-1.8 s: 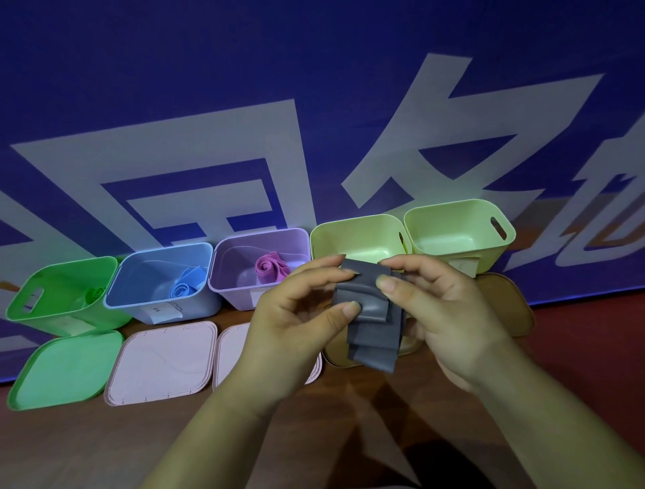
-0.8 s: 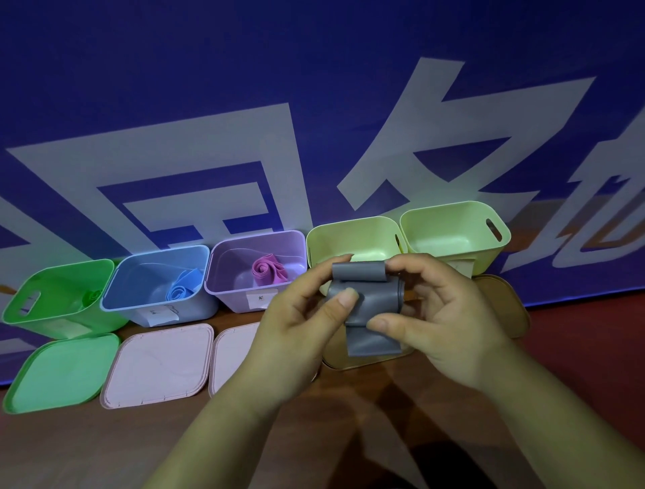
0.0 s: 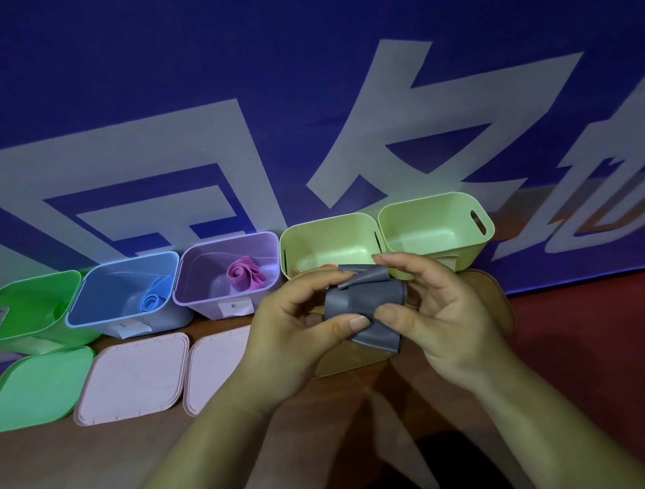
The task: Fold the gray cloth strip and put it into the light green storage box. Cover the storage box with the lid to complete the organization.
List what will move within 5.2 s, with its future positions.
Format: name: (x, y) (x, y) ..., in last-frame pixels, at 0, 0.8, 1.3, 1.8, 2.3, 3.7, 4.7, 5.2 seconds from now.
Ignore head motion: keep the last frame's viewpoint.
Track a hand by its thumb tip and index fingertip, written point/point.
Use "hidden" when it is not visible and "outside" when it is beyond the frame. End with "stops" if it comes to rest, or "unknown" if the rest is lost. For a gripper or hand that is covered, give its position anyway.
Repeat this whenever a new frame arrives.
gray cloth strip: (365, 302) (426, 243) (435, 235) (430, 245) (422, 237) (422, 237) hidden hidden
brown lid: (487, 300) (487, 300) (487, 300) (487, 300) (487, 300) (474, 290) (463, 221) (446, 222)
left hand: (361, 320)/(353, 270) (432, 246)/(427, 221) (436, 234)/(441, 221) (434, 242)/(435, 227) (414, 283)/(409, 259) (439, 315)/(444, 299) (441, 223)/(424, 192) (436, 261)/(425, 211)
right hand: (385, 306)/(379, 256) (439, 245)/(441, 226) (459, 244)/(466, 230) (459, 244)/(463, 232) (457, 277)/(466, 254) (490, 314)/(482, 304) (488, 199)/(494, 184) (465, 191)/(475, 190)

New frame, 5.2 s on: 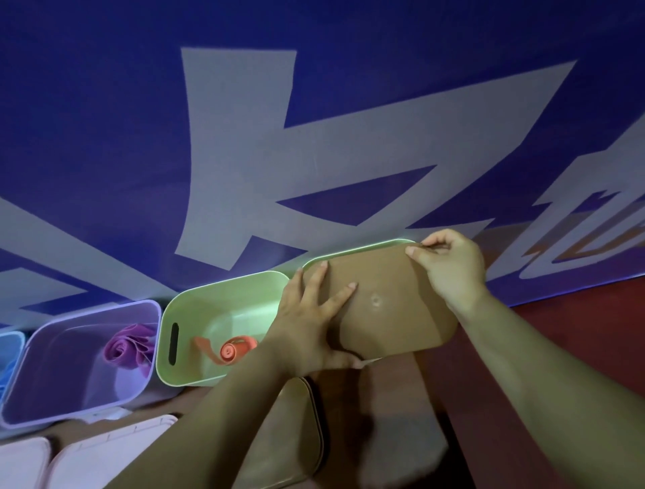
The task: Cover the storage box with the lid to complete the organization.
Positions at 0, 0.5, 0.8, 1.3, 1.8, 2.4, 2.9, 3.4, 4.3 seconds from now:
brown lid: (378, 300) (368, 288) (365, 289) (364, 292) (370, 289) stops
brown lid: (277, 434) (277, 434) (277, 434) (277, 434) (277, 434) (277, 434) (260, 449) (198, 485) (231, 350)
left hand: (361, 363)/(352, 281) (353, 347)/(338, 276) (354, 345)/(340, 276) (357, 343)/(341, 278) (323, 374)/(303, 307) outside/(228, 486) outside outside (180, 433)/(185, 341)
right hand: (409, 249)/(422, 247) (402, 294)/(407, 256) (403, 301)/(410, 257) (399, 306)/(416, 262) (384, 329)/(402, 273) outside/(265, 462) outside outside (265, 299)/(262, 288)

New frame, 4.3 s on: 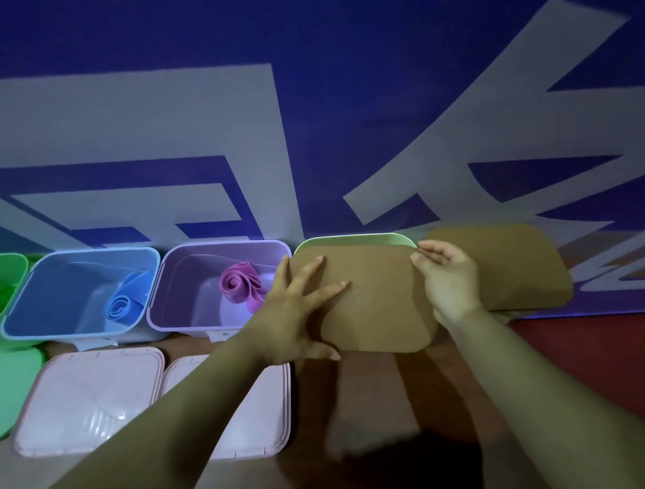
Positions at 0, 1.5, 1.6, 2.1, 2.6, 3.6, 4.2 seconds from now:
brown lid: (363, 297) (362, 274) stops
pale pink lid: (230, 405) (230, 405) (230, 405) (230, 405) (230, 405) (226, 404) (238, 444)
left hand: (340, 357)/(343, 279) (352, 316)/(343, 260) (352, 316)/(343, 260) (350, 318)/(343, 261) (304, 390)/(283, 328) outside/(187, 446) outside/(188, 487)
right hand: (412, 255)/(416, 244) (390, 300)/(397, 255) (390, 300)/(397, 255) (390, 300)/(398, 256) (356, 362)/(360, 298) (243, 462)/(247, 411) outside/(267, 449)

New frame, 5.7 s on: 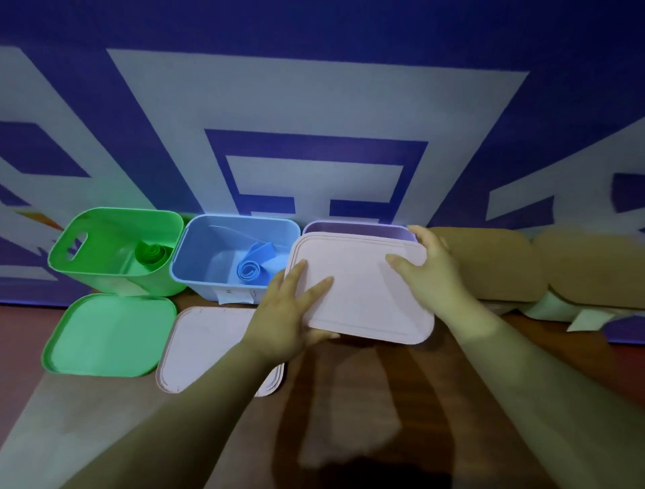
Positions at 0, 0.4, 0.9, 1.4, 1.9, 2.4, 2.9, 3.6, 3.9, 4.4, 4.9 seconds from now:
pale pink lid: (360, 286) (356, 263) (359, 257) stops
left hand: (333, 332)/(327, 274) (339, 302)/(329, 254) (346, 294)/(330, 248) (345, 290)/(334, 245) (343, 280)/(333, 247) (345, 284)/(335, 242) (347, 281)/(335, 242) (271, 396)/(239, 340) (208, 428)/(182, 376) (181, 412)/(164, 365) (183, 393)/(175, 349)
right hand: (390, 255)/(409, 227) (376, 304)/(368, 239) (380, 296)/(370, 240) (384, 294)/(375, 235) (380, 293)/(376, 240) (388, 270)/(390, 233) (387, 270)/(392, 231) (337, 359)/(331, 299) (279, 403)/(277, 342) (236, 407)/(251, 350) (241, 393)/(254, 340)

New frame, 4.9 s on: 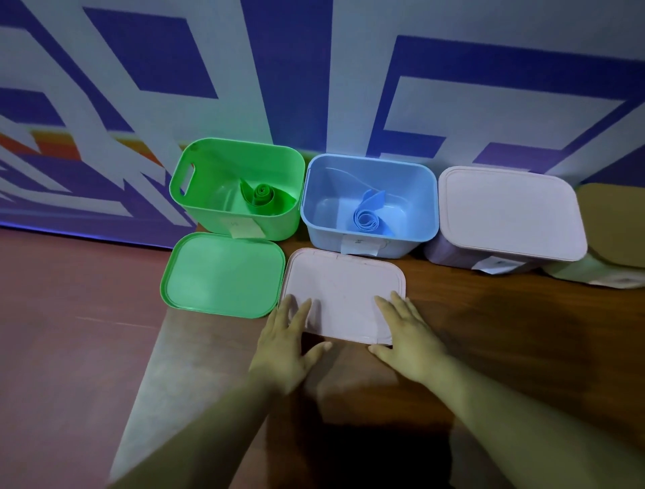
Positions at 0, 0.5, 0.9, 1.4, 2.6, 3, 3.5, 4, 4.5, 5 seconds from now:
pale pink lid: (344, 295) (360, 310) (391, 344) (436, 393) (376, 202) (371, 196) stops
left hand: (328, 341)/(307, 296) (331, 340)/(313, 299) (346, 347)/(319, 311) (424, 406)/(368, 341) (360, 246)/(337, 189) (357, 231)/(336, 186) (362, 232)/(340, 186) (359, 221)/(341, 185) (358, 221)/(340, 186) (284, 264)/(267, 223)
right hand: (372, 344)/(379, 293) (401, 352)/(409, 304) (437, 354)/(441, 307) (488, 342)/(497, 298) (402, 259)/(414, 183) (397, 237)/(406, 176) (398, 238)/(409, 181) (399, 230)/(407, 185) (398, 232)/(406, 185) (349, 265)/(357, 209)

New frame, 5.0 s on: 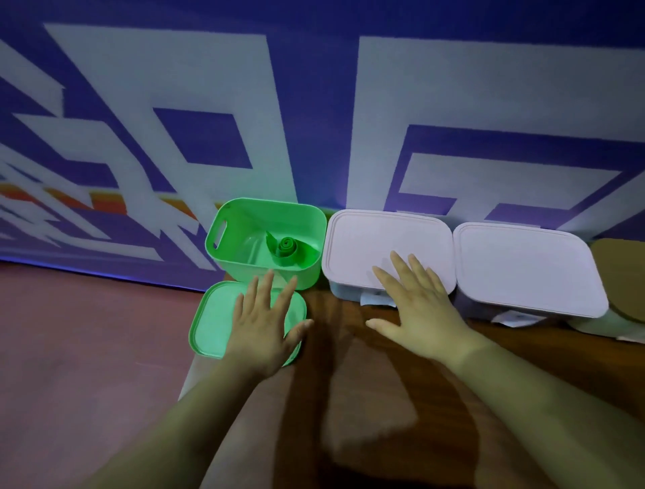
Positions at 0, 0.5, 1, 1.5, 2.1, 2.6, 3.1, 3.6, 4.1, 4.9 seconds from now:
green lid: (246, 322) (246, 322) (248, 321) (251, 325) (298, 404) (320, 432) (247, 347) (223, 266) (259, 226) (265, 231)
left hand: (309, 317)/(292, 277) (224, 361)/(209, 324) (237, 347)/(225, 315) (233, 359)/(221, 332) (246, 359)/(230, 338) outside/(250, 409) (215, 442)/(203, 335) (190, 309)/(199, 255) (234, 258)/(236, 218) (249, 261)/(244, 219)
right hand: (370, 319)/(376, 265) (287, 370)/(288, 320) (272, 366)/(279, 316) (284, 360)/(292, 319) (331, 359)/(331, 319) (374, 351)/(377, 321) (295, 303)/(326, 254) (235, 325)/(251, 228) (266, 270)/(280, 208) (279, 271)/(289, 213)

